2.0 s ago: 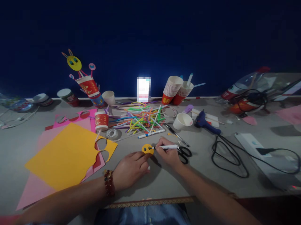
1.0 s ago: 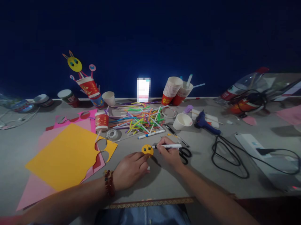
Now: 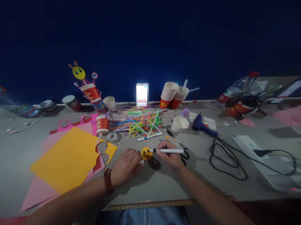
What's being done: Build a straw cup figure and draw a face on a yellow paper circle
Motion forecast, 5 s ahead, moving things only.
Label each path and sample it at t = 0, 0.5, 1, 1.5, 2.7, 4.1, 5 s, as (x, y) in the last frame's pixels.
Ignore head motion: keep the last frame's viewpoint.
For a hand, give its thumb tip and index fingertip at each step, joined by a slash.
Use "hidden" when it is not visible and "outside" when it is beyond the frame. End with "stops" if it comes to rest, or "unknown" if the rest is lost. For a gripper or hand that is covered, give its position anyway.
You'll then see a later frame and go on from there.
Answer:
white marker pen with black tip: (167, 151) (165, 158) (163, 161) (172, 158) (178, 141) stops
yellow paper circle with eyes: (147, 153) (147, 153) (147, 153) (147, 153) (147, 153) (146, 152) (141, 157)
left hand: (151, 164)/(150, 163) (151, 162)/(149, 162) (155, 167)/(151, 168) (162, 161)/(159, 164) (179, 148)/(180, 147) (154, 159)/(152, 149) (141, 159)/(147, 153)
right hand: (165, 151)/(166, 152) (161, 159)/(161, 161) (160, 159)/(165, 169) unknown

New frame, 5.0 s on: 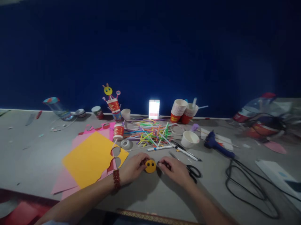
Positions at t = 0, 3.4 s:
stack of yellow, pink and red paper sheets: (91, 159) (153, 165)
left hand: (149, 167)/(156, 162) (141, 178)/(146, 162)
right hand: (167, 165)/(168, 168) (197, 152)/(202, 161)

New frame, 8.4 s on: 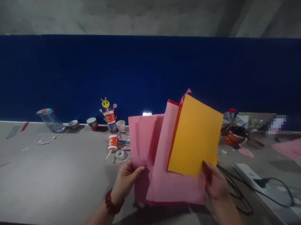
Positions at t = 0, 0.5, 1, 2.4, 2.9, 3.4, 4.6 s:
stack of yellow, pink and red paper sheets: (179, 153) (178, 154) (176, 158) (196, 171) (166, 166) (162, 164) (153, 166)
left hand: (151, 167)/(149, 165) (155, 160)/(157, 164) (156, 160)/(157, 160) (175, 178)/(178, 180) unknown

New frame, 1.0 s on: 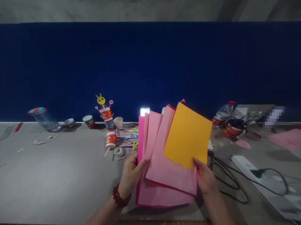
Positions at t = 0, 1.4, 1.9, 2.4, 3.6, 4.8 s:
stack of yellow, pink and red paper sheets: (174, 153) (194, 166) (165, 162) (160, 160) (151, 162) (152, 164)
left hand: (154, 157)/(155, 156) (173, 174)/(176, 175) unknown

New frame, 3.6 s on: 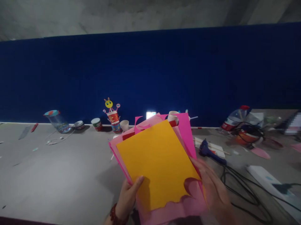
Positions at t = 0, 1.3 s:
left hand: (151, 177)/(152, 176) (151, 183)/(153, 176)
right hand: (208, 171)/(198, 162) (198, 167)/(197, 173)

